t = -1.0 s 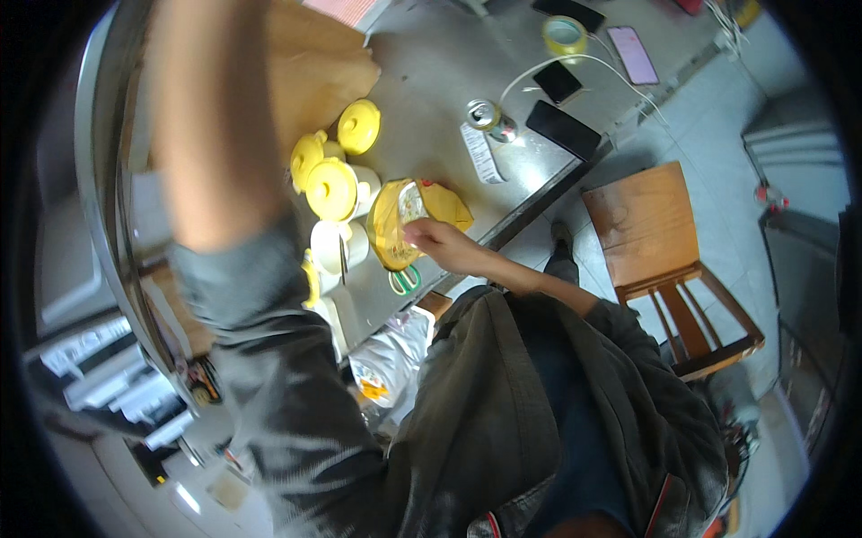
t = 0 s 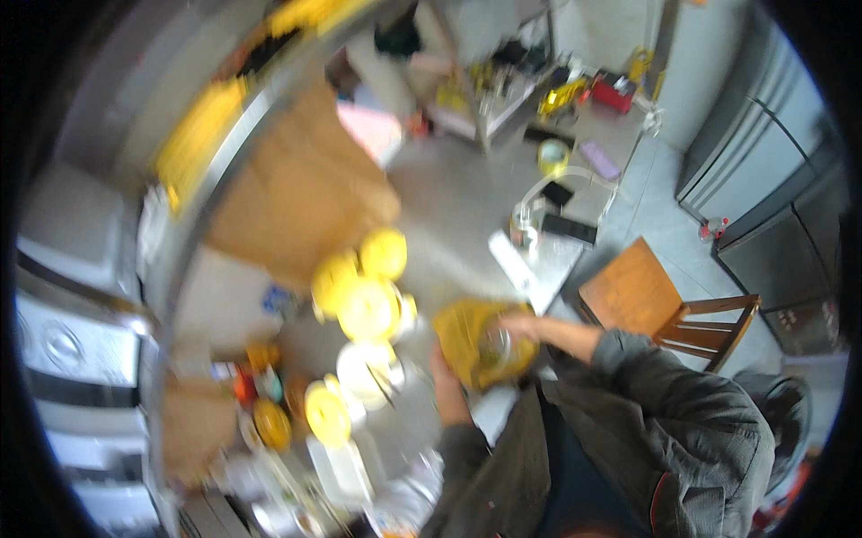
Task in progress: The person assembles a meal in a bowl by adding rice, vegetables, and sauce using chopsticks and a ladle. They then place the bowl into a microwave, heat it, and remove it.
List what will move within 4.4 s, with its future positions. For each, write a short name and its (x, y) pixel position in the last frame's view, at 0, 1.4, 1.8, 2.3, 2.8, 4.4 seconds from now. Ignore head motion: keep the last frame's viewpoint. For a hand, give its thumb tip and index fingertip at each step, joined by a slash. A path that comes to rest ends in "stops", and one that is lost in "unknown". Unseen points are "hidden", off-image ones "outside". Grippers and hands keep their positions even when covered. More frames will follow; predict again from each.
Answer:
lidded round takeout container: (496, 344) outside outside outside hidden hidden
yellow plastic bag: (480, 343) (448, 328) stops

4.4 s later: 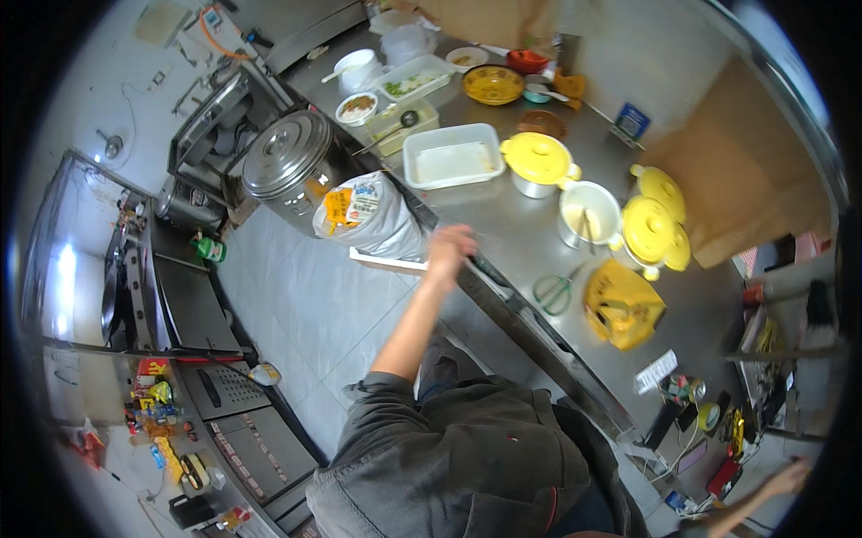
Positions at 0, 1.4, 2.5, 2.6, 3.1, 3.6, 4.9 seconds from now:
white bowl of rice and stir-fry: (357, 108) (338, 103) (300, 184) (308, 184) (371, 196) (323, 160) (326, 44)
pair of dark chopsticks: (586, 230) (586, 230) (595, 233) (590, 224) (548, 264) (333, 415) (321, 491)
left hand: (457, 234)/(467, 229) (321, 119)/(336, 114) (283, 200)/(309, 199) (289, 195)/(315, 197) (370, 174)/(395, 190) (403, 168)/(423, 204) (401, 73)/(424, 99)
right hand: (795, 446)/(798, 442) (451, 306)/(463, 304) (598, 231)/(610, 251) (604, 235)/(605, 245) (543, 323)/(538, 313) (307, 460)/(315, 442) outside

